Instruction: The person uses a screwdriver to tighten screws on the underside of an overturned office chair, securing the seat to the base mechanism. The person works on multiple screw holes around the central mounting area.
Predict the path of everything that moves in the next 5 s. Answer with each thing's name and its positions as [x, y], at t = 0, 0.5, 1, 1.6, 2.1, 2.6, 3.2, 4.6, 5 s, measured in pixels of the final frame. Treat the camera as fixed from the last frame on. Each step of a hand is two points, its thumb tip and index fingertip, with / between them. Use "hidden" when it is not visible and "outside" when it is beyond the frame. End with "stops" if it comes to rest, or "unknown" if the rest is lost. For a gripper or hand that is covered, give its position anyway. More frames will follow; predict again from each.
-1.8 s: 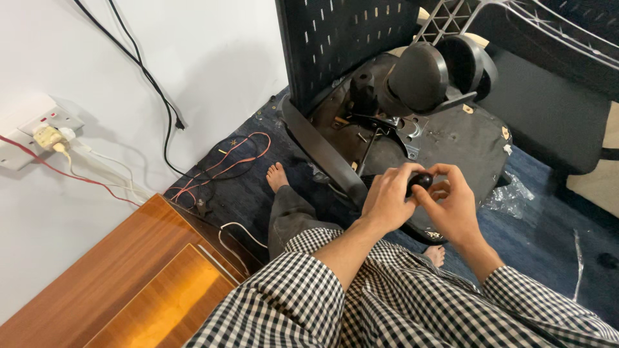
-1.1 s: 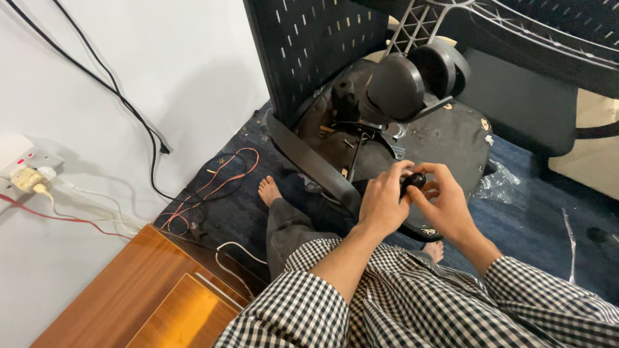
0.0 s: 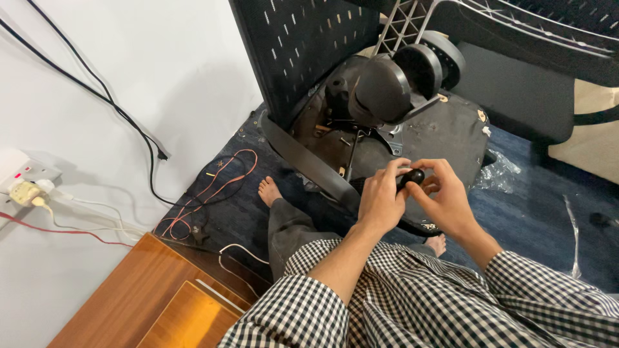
left hand: [409, 188]/[407, 161] [412, 191]/[412, 168] [409, 190]/[411, 166] [411, 186]/[411, 159] [408, 194]/[409, 168] [408, 190]/[408, 169] [407, 188]/[402, 166] [408, 197]/[402, 173] [407, 197]/[400, 173]

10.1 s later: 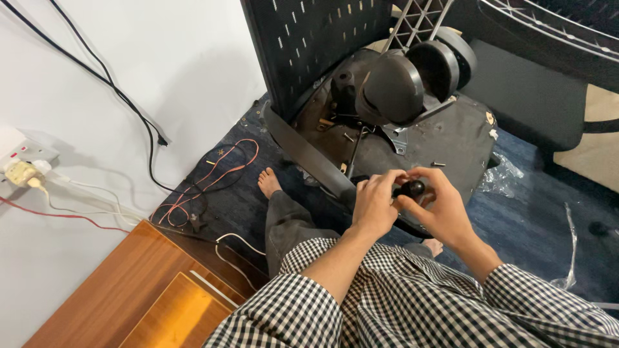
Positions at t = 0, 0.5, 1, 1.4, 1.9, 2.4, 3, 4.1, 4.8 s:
left hand: [399, 202]/[403, 175] [403, 200]/[399, 170] [406, 201]/[396, 169] [409, 203]/[405, 176] [407, 203]/[410, 178] [406, 198]/[410, 167] [407, 202]/[408, 169] [405, 211]/[415, 183] [406, 208]/[414, 182]
right hand: [401, 200]/[410, 172] [403, 199]/[405, 174] [404, 199]/[417, 180] [408, 195]/[425, 178] [405, 200]/[420, 180] [412, 194]/[419, 172] [406, 199]/[419, 177] [404, 200]/[422, 185] [403, 202]/[421, 185]

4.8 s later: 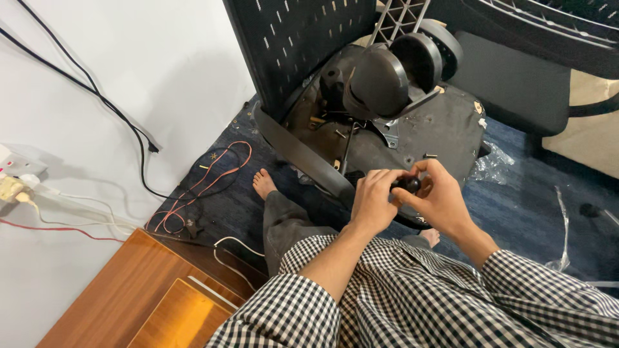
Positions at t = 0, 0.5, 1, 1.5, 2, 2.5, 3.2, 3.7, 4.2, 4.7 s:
black-handled screwdriver: [404, 186] [397, 168] [365, 170] [336, 172] [310, 173] [356, 186] [364, 196] [359, 206] [378, 196] [369, 196]
black office chair: [360, 117] [360, 117] [375, 101] [378, 107] [376, 109] [376, 105] [388, 114] [388, 121] stops
small metal screw: [431, 156] [431, 156] [424, 169] [417, 180] [411, 190] [415, 186] [424, 180] [417, 185] [406, 178] [393, 182]
left hand: [400, 198]/[407, 173] [405, 173]/[397, 156] [382, 157]/[372, 164] [356, 160]/[342, 153] [337, 190]/[337, 163] [375, 197]/[372, 172] [386, 203]/[383, 179] [376, 213]/[374, 195] [406, 170]/[395, 186] [390, 177]/[385, 185]
right hand: [397, 193]/[414, 175] [425, 171]/[424, 157] [438, 170]/[442, 147] [433, 187]/[434, 182] [408, 198]/[407, 187] [413, 193]/[412, 183] [425, 184]/[426, 176] [423, 185]/[426, 181] [406, 182]/[409, 179] [398, 180]/[402, 177]

